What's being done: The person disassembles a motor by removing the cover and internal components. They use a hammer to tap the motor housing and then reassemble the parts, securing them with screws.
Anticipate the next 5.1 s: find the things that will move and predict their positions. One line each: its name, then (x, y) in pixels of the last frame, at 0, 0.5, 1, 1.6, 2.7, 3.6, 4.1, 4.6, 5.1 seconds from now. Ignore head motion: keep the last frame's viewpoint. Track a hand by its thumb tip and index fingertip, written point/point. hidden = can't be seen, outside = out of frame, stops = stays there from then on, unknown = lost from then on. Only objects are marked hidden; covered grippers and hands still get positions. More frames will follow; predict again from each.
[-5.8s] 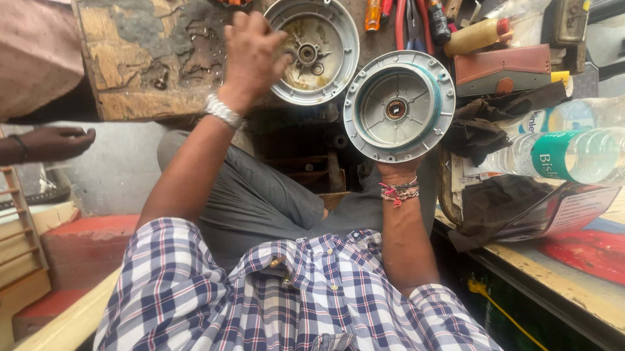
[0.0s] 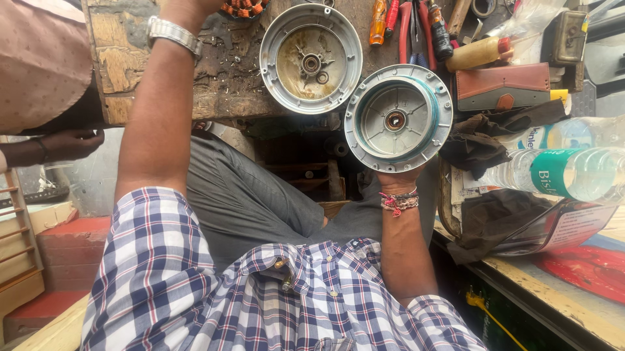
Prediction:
cream motor housing with blue inner ring: hidden hidden (401, 122) (409, 109) (396, 114) (396, 115) (388, 116) (393, 120) (395, 120)
copper-wound stator with shaft: (242, 6) (242, 6) outside outside (354, 113) (356, 121) (356, 116) (367, 120) (371, 120)

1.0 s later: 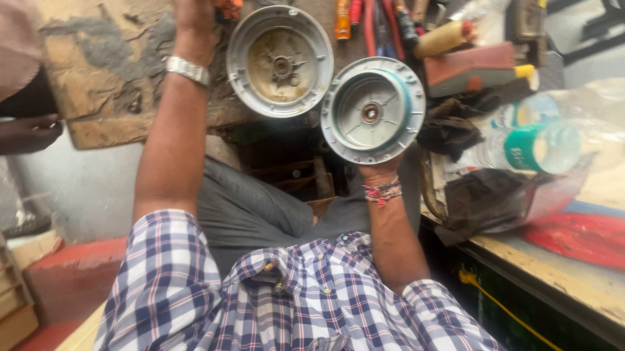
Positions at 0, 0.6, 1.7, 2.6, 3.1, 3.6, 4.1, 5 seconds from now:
cream motor housing with blue inner ring: (372, 111) (377, 97) (366, 104) (366, 105) (358, 108) (362, 111) (363, 111) (378, 116)
copper-wound stator with shaft: (185, 5) outside (319, 111) (322, 118) (321, 113) (332, 115) (335, 115) (375, 123)
right hand: (410, 122)/(379, 97) (418, 116)/(385, 89) (407, 119)/(371, 94) (397, 119)/(359, 100) (390, 122)/(358, 100) (388, 117)/(355, 94) (380, 118)/(354, 93) (399, 117)/(370, 95)

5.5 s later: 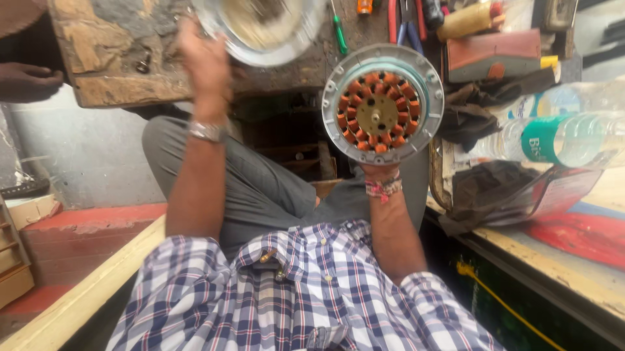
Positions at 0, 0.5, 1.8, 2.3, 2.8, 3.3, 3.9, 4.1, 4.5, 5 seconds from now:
cream motor housing with blue inner ring: (382, 104) (378, 102) (134, 16) (130, 24) (117, 34) (118, 34) (120, 31) (119, 32) (119, 31) (113, 35)
small green screwdriver: (340, 35) (340, 35) (280, 34) (393, 9) stops
left hand: (217, 22)/(201, 4) outside (82, 45)/(98, 1) (78, 46)/outside (72, 55)/(81, 12) (72, 53)/(83, 12) (75, 51)/(88, 8) (75, 50)/(87, 8) (73, 52)/(85, 9) (64, 51)/(80, 11)
right hand: (407, 109)/(377, 86) (411, 104)/(378, 78) (282, 45)/(283, 32) (261, 56)/(259, 52) (247, 59)/(245, 52) (248, 72)/(249, 67) (245, 53)/(259, 55) (252, 60)/(253, 57) (241, 56)/(248, 56) (209, 37)/(207, 31)

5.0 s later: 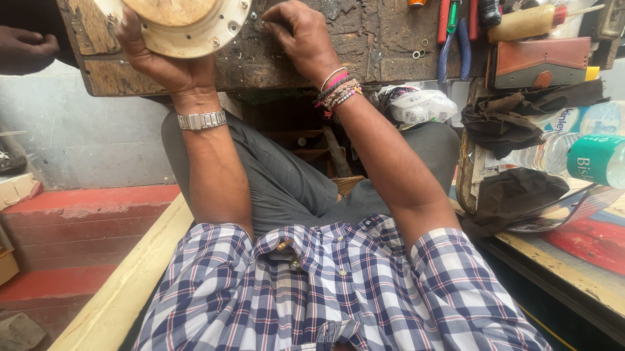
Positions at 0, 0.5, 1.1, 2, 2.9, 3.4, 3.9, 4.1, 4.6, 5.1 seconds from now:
cream motor housing with blue inner ring: (176, 12) (174, 10) (174, 9) (174, 5) (291, 8) (374, 21) (369, 15) (368, 18) (367, 18) (362, 20)
left hand: (126, 25)/outside (128, 26)/outside (129, 25)/outside (131, 26)/outside (241, 25)/outside (349, 26)/(354, 7) (354, 20)/outside (347, 18)/(339, 5) (345, 15)/(339, 5) (341, 18)/(334, 7)
right hand: (269, 24)/(269, 17) (275, 13)/(275, 10) (286, 7)/(286, 5) (256, 20)/(256, 12) (401, 14)/outside (408, 48)/(425, 10) (490, 1)/outside (487, 0)/outside outside (431, 51)/(461, 15)

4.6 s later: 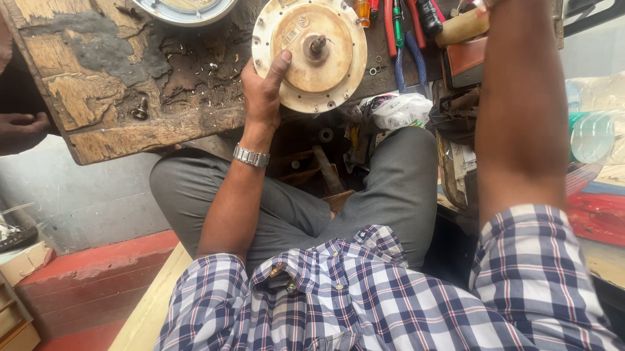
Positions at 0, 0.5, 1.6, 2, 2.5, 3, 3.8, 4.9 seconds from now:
cream motor housing with blue inner ring: (310, 53) (306, 55) (307, 59) stops
wooden-handled hammer: hidden (359, 36) (332, 45) (334, 55) (329, 47) (344, 53) (349, 50) (332, 49)
left hand: (286, 56)/(283, 45) (283, 60)/(279, 47) (286, 61)/(262, 44) (285, 66)/(261, 47) (281, 68)/(280, 50) (288, 67)/(282, 51) (286, 68)/(282, 52) (278, 70)/(285, 50)
right hand: outside (365, 79)/(381, 44) (353, 72)/(356, 35) (350, 88)/(353, 49) (339, 85)/(344, 45) (354, 93)/(357, 54) (365, 85)/(370, 48) (345, 89)/(349, 49)

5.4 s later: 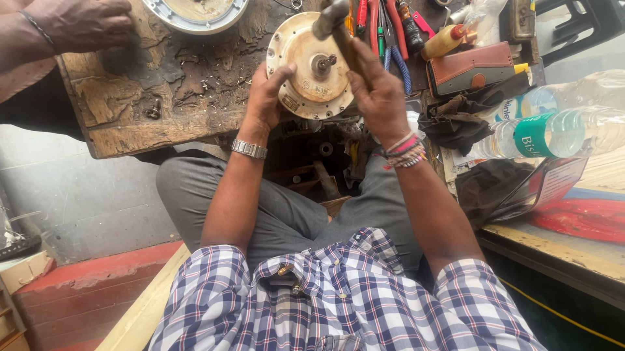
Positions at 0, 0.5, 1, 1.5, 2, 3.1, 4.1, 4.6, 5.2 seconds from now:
wooden-handled hammer: (341, 35) (353, 54) (364, 31) (397, 35) (336, 46) (423, 25) (350, 43) (364, 29) (395, 26)
left hand: (289, 68)/(288, 57) (285, 63)/(284, 57) (285, 68)/(282, 62) (286, 69)/(284, 63) (286, 69)/(291, 59) (290, 66)/(286, 57) (293, 64)/(283, 52) (293, 62)/(283, 53) (299, 65)/(278, 50)
right hand: (348, 72)/(357, 34) (361, 87)/(372, 50) (369, 79)/(384, 42) (369, 83)/(384, 53) (344, 83)/(350, 46) (405, 65)/(436, 32) (358, 79)/(369, 42) (373, 79)/(384, 48) (373, 82)/(385, 65)

